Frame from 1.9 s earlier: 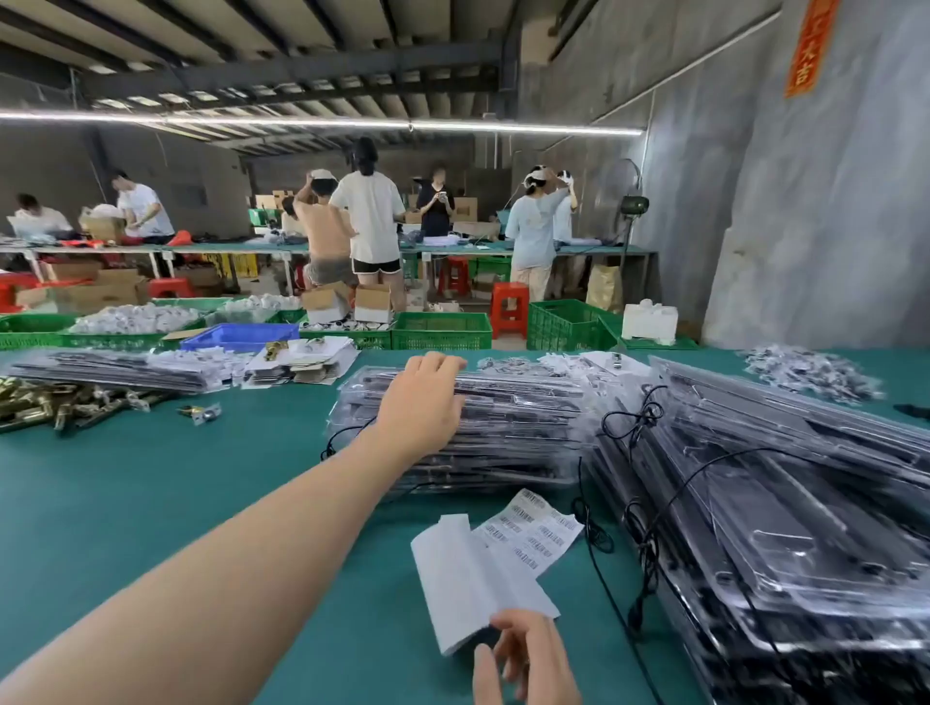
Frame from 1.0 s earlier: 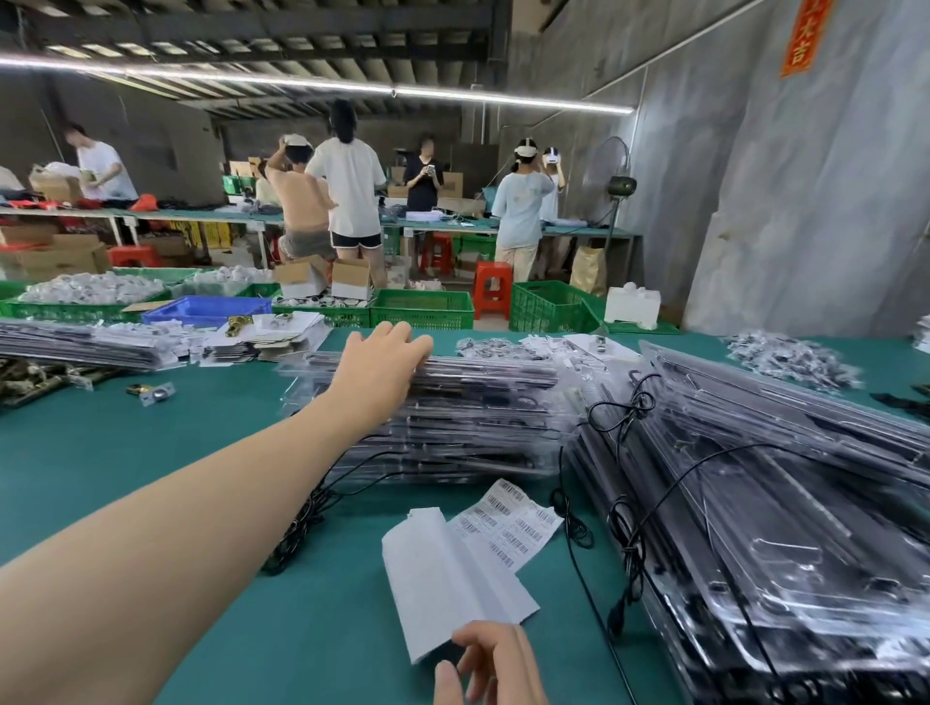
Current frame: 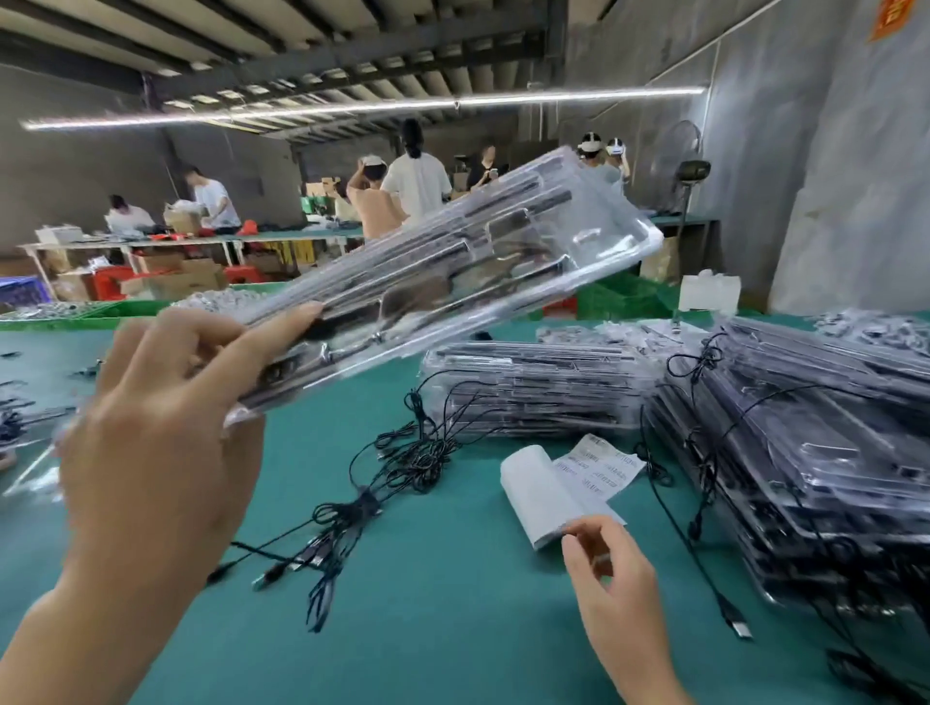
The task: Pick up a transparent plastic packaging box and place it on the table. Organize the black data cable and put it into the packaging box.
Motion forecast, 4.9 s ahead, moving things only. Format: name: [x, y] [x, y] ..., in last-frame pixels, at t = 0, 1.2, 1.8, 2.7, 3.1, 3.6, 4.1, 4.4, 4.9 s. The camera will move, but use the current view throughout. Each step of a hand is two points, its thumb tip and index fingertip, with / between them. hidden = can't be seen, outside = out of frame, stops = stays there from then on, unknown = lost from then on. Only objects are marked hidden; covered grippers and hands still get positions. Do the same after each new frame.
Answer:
transparent plastic packaging box: [392, 298] [654, 599] [546, 637] [543, 661] [546, 665] [543, 664] [536, 668] [544, 666] [545, 666]
black USB data cable: hidden [258, 641] [226, 669] outside outside outside outside outside outside
left hand: [276, 380]/[286, 333] [305, 587]/[305, 589] [209, 609]/[266, 569] outside/[469, 690] outside/[442, 702] outside/[439, 699] outside/[430, 689] outside outside
right hand: [562, 544]/[561, 536] [649, 619]/[621, 599] [563, 651]/[541, 642] outside outside/[518, 697] outside outside/[453, 668] outside/[459, 683] outside

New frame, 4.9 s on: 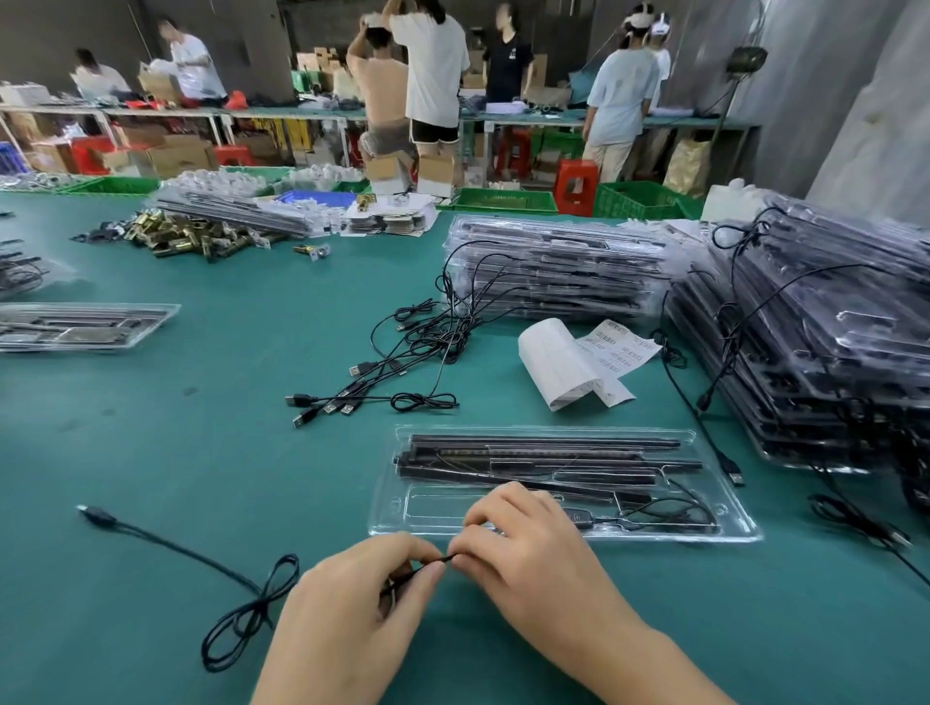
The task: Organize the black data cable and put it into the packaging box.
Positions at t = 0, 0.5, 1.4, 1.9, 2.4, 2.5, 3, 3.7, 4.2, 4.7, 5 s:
black USB data cable: [291, 593] [363, 555] [452, 454] [404, 520] [472, 530] [466, 529] [491, 511] [495, 525] [486, 493] [476, 498] [474, 514]
left hand: [442, 581]/[441, 584] [436, 556]/[433, 554] [469, 472]/[486, 457] [268, 390]/[328, 402] [466, 528]/[496, 532] [460, 520]/[490, 515] [492, 483]/[490, 460] [487, 457]/[506, 462] [451, 437]/[480, 436] [454, 468]/[494, 444] [471, 514]/[462, 499]
right hand: [453, 552]/[456, 545] [450, 527]/[437, 538] [435, 541]/[427, 548] [451, 539]/[478, 575] [502, 500]/[491, 517] [489, 485]/[475, 506] [496, 456]/[473, 436] [501, 464]/[497, 470] [453, 513]/[471, 498] [478, 503]/[476, 504] [476, 515]/[473, 500]

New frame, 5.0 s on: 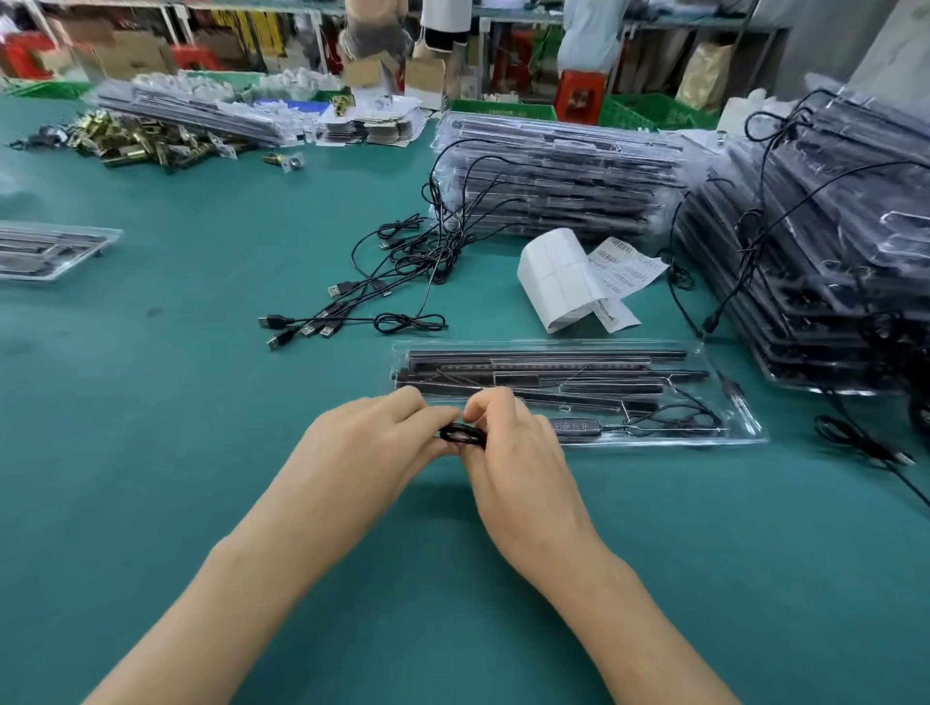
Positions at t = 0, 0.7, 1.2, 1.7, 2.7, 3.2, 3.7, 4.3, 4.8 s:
black USB data cable: [461, 433] [462, 453] [458, 465] [461, 468] [460, 448] [461, 429] [456, 424] [445, 421] [439, 419]
left hand: [459, 435]/[449, 421] [423, 457]/[451, 411] [438, 474]/[459, 443] [405, 479]/[456, 449] [415, 442]/[435, 436] [405, 433]/[442, 418] [436, 444]/[455, 401] [394, 439]/[416, 419] [396, 449]/[385, 435]
right hand: [465, 437]/[462, 421] [492, 468]/[484, 450] [484, 464]/[476, 459] [494, 446]/[479, 397] [513, 407]/[515, 413] [513, 394]/[519, 406] [509, 408]/[516, 415] [502, 428]/[508, 416] [501, 430]/[509, 421]

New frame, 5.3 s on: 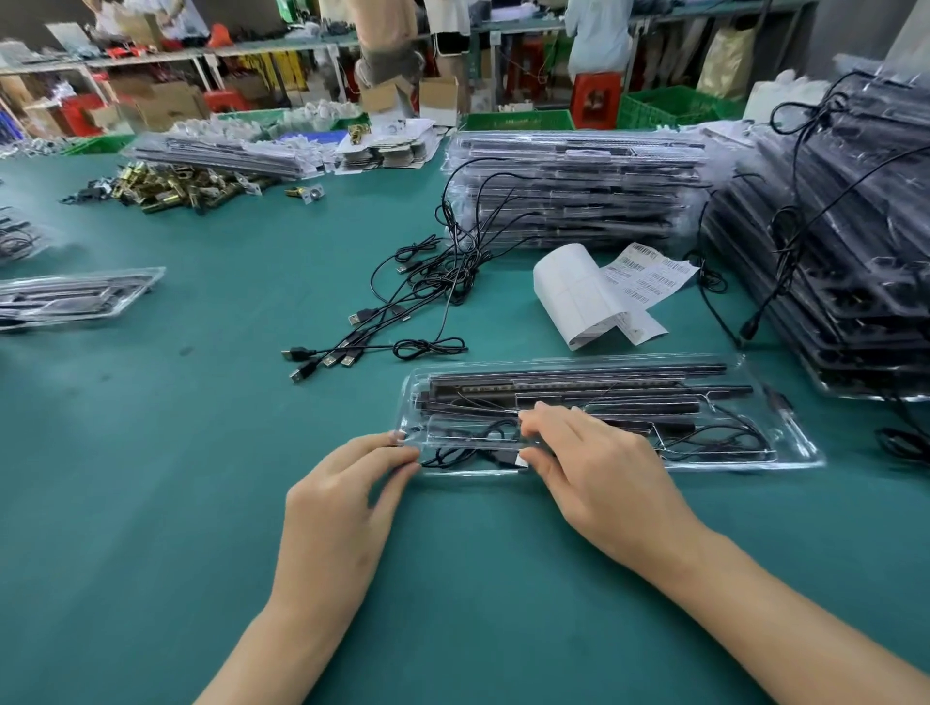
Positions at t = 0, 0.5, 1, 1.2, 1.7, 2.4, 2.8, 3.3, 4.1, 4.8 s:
left hand: [411, 470]/[414, 459] [411, 477]/[424, 455] [410, 484]/[425, 468] [421, 488]/[436, 461] [426, 505]/[438, 469] [420, 515]/[439, 469] [421, 526]/[430, 479] [448, 532]/[455, 484] [431, 531]/[463, 478] [423, 544]/[463, 485]
right hand: [532, 448]/[534, 439] [531, 449]/[533, 441] [533, 450]/[533, 440] [533, 451]/[530, 441] [534, 455]/[518, 433] [533, 454]/[517, 433] [533, 455]/[515, 433] [577, 460]/[511, 438] [479, 592]/[496, 493] [454, 527]/[459, 416]

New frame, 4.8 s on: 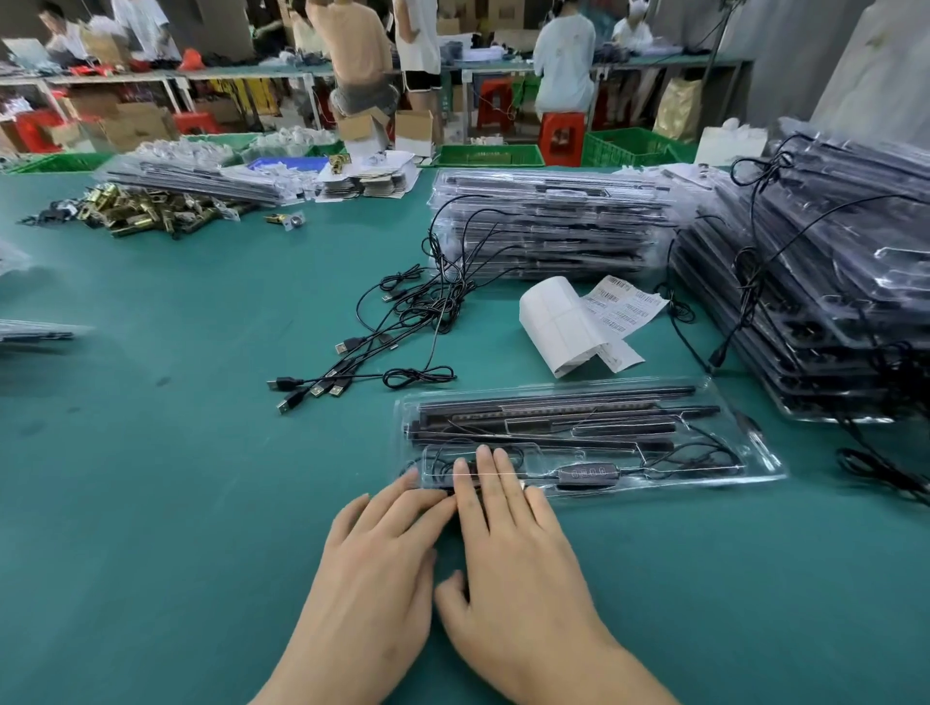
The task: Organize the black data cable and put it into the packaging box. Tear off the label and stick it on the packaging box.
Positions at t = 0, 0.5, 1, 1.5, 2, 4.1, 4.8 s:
transparent plastic packaging box: [584, 436] [583, 437] [582, 440] [588, 440] [587, 443] hidden [567, 466]
black USB data cable: [465, 471] [467, 471] [464, 476] [462, 474] [466, 471] [488, 476] [488, 476]
white strip of barcode labels: [586, 324] [586, 324] [586, 324] [586, 324] [586, 324] [590, 315] [588, 302]
left hand: [421, 577]/[460, 515] [424, 573]/[428, 502] [401, 560]/[415, 522] [384, 580]/[429, 513] [401, 539]/[434, 461] unknown
right hand: [454, 558]/[456, 445] [466, 581]/[478, 505] [468, 583]/[450, 512] [466, 585]/[462, 512] [469, 588]/[466, 516] [607, 345]/[603, 359] [559, 324]/[594, 317]

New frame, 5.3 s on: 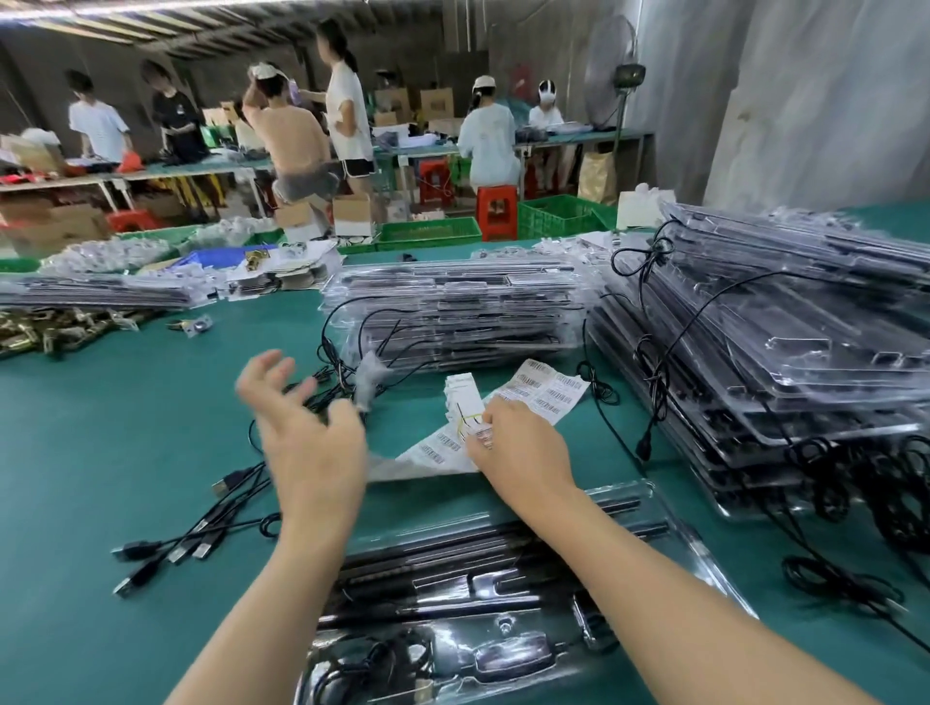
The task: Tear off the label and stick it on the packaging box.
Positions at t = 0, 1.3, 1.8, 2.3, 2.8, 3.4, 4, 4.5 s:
small white paper label: hidden hidden hidden hidden hidden [478, 416] [467, 431] [371, 541]
left hand: [336, 398]/[283, 351] [476, 406]/[467, 413] [468, 403]/[460, 410] [460, 416]/[458, 414] [486, 439]/[478, 433] [477, 405]/[468, 420] [438, 408]/[445, 428] [340, 501]/[366, 511]
right hand: [471, 429]/[488, 418] [475, 419]/[473, 427] [485, 403]/[479, 414] [461, 402]/[472, 386] [496, 436]/[485, 417] [484, 435]/[469, 434] [494, 453]/[469, 443] [389, 561]/[388, 553]

